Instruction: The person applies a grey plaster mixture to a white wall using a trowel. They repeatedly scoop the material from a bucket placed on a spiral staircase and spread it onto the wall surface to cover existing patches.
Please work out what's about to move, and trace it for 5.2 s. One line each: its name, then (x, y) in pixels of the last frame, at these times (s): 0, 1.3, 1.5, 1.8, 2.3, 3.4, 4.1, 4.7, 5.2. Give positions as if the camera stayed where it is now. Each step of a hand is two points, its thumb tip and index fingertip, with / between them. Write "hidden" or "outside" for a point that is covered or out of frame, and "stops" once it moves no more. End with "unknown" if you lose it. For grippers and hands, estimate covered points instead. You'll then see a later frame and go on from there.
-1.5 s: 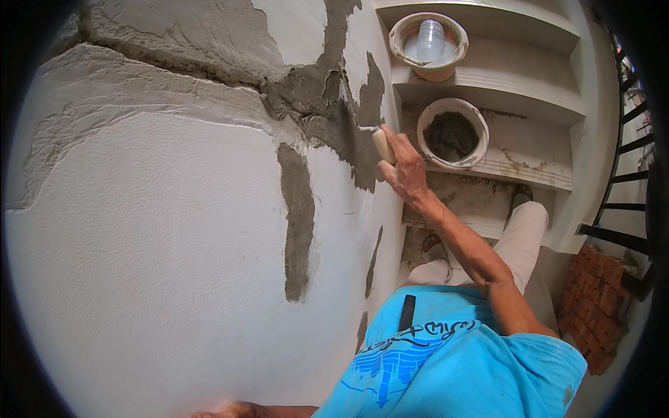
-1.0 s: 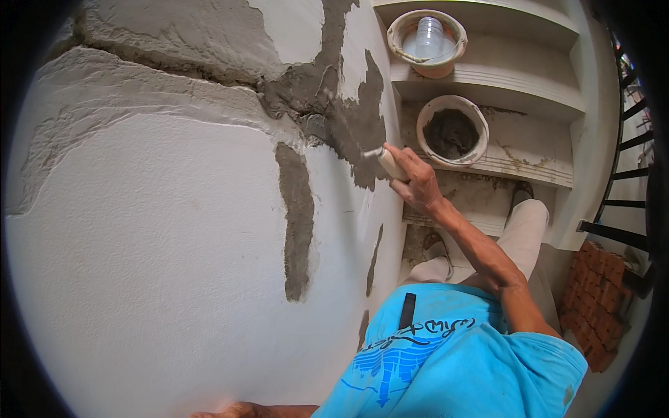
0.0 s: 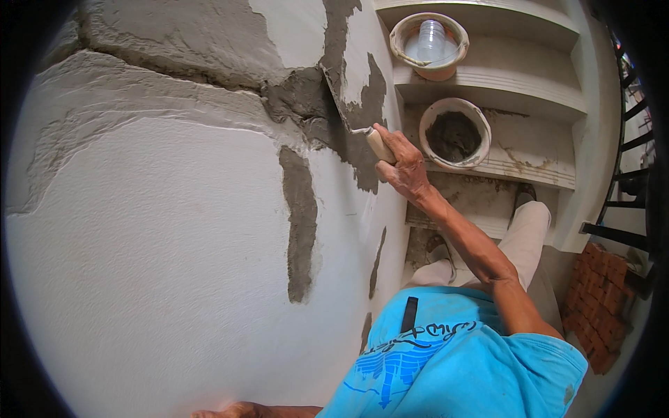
metal trowel with wooden handle: (350, 126) (359, 158) (346, 135) (333, 127) (332, 147) (349, 162) (344, 116) (345, 117) (344, 124)
right hand: (384, 162)/(378, 125) (396, 186)/(384, 154) (384, 170)/(374, 132) (376, 158)/(362, 123) (372, 175)/(360, 142) (385, 189)/(376, 157) (377, 151)/(370, 114) (381, 155)/(372, 117) (382, 160)/(371, 122)

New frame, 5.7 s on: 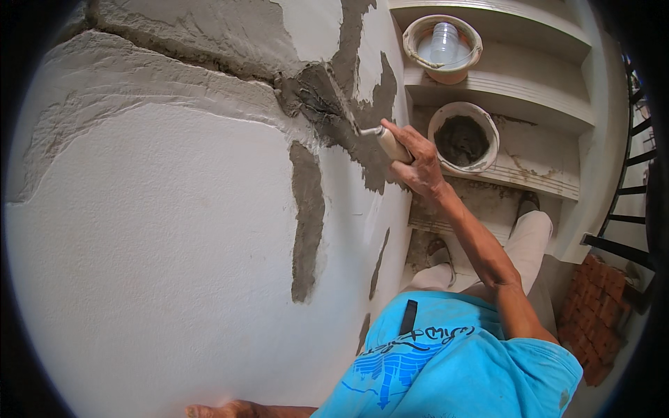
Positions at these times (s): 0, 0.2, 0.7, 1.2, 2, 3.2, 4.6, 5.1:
metal trowel with wooden handle: (358, 127) (348, 118) (346, 117) (366, 144) (351, 159) (344, 138) (357, 117) (356, 110)
right hand: (396, 163)/(384, 122) (391, 154)/(377, 114) (397, 150)/(377, 112) (405, 177)/(392, 137) (387, 190)/(376, 157) (381, 175)/(372, 137) (392, 151)/(383, 117) (395, 144)/(383, 109)

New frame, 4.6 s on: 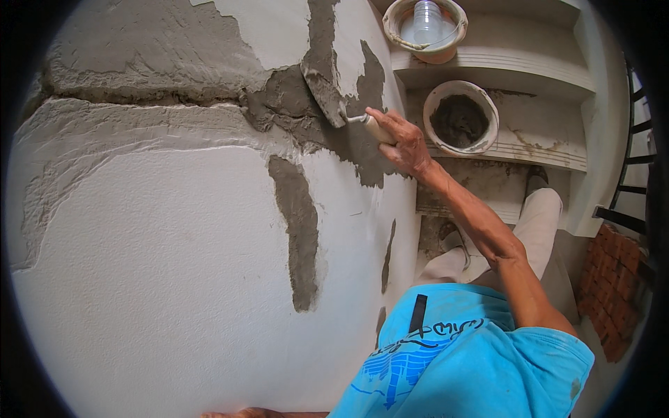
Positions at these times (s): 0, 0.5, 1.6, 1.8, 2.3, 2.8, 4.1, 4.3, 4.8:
metal trowel with wooden handle: (343, 114) (341, 106) (354, 94) (342, 96) (340, 98) (355, 91) (353, 126) (353, 89) (345, 88)
right hand: (385, 143)/(369, 110) (387, 135)/(368, 101) (396, 125)/(378, 89) (387, 124)/(367, 90) (388, 126)/(368, 91) (398, 125)/(382, 89) (395, 146)/(379, 112) (392, 123)/(376, 89) (387, 120)/(371, 84)

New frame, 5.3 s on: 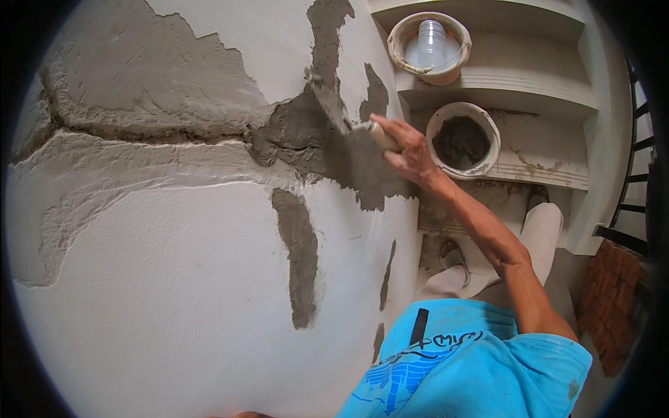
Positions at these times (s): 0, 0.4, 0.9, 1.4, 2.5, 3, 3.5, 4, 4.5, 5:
metal trowel with wooden handle: (348, 123) (346, 156) (344, 157) (363, 112) (351, 127) (366, 153) (353, 150) (366, 175) (479, 156) (470, 157)
left hand: outside outside outside outside (202, 417)/outside outside (346, 351)/(332, 336) (403, 333)/(401, 325) (410, 340)/(409, 337) (416, 340)/(415, 339)
right hand: (390, 152)/(373, 117) (392, 173)/(373, 142) (386, 184)/(370, 151) (391, 148)/(385, 113) (375, 164)/(374, 130) (396, 190)/(390, 153) (383, 187)/(380, 150) (401, 209)/(393, 174) (502, 181)/(496, 165) (481, 142)/(483, 144)

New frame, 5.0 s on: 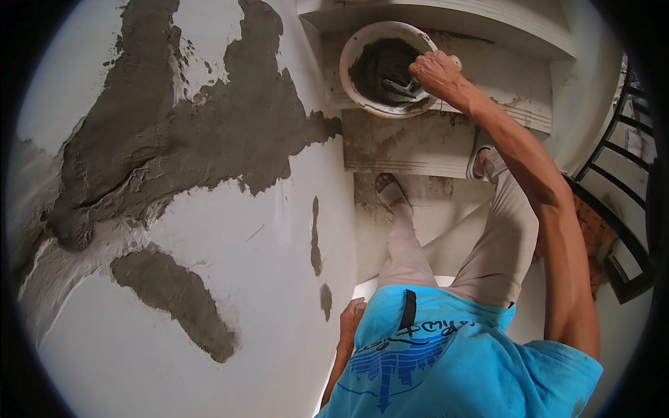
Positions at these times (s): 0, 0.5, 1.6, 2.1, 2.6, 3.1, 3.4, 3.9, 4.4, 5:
metal trowel with wooden handle: (406, 89) (404, 87) (421, 85) (409, 84) (398, 87) (395, 91) (387, 99) (397, 99) (405, 99) (274, 80)
left hand: (364, 303)/(363, 298) (363, 305)/(364, 302) (357, 294)/(356, 288) (361, 303)/(361, 299) (364, 308)/(365, 303) (362, 300)/(363, 296) (361, 297)/(360, 293) (357, 297)/(357, 293) (350, 290)/(352, 285) (350, 289)/(351, 285)
right hand: (421, 71)/(423, 74) (417, 69)/(416, 66) (448, 114)/(439, 102) (424, 68)/(425, 69) (411, 75)/(415, 75) (415, 100)/(418, 94) (408, 119)/(409, 109) (417, 124)/(406, 116) (418, 123)/(410, 122) (320, 137)/(304, 97)

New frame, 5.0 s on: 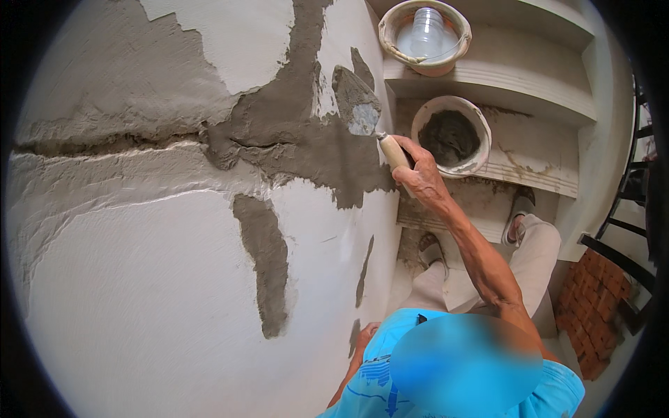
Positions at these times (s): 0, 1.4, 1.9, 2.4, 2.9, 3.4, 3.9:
metal trowel with wooden handle: (371, 126) (334, 143) (336, 113) (345, 128) (338, 162) stops
right hand: (397, 174)/(389, 144) (371, 186)/(366, 145) (371, 160)/(370, 118) (380, 172)/(376, 130) (379, 195)/(372, 158) (375, 198)/(368, 163) (375, 195)/(367, 161)

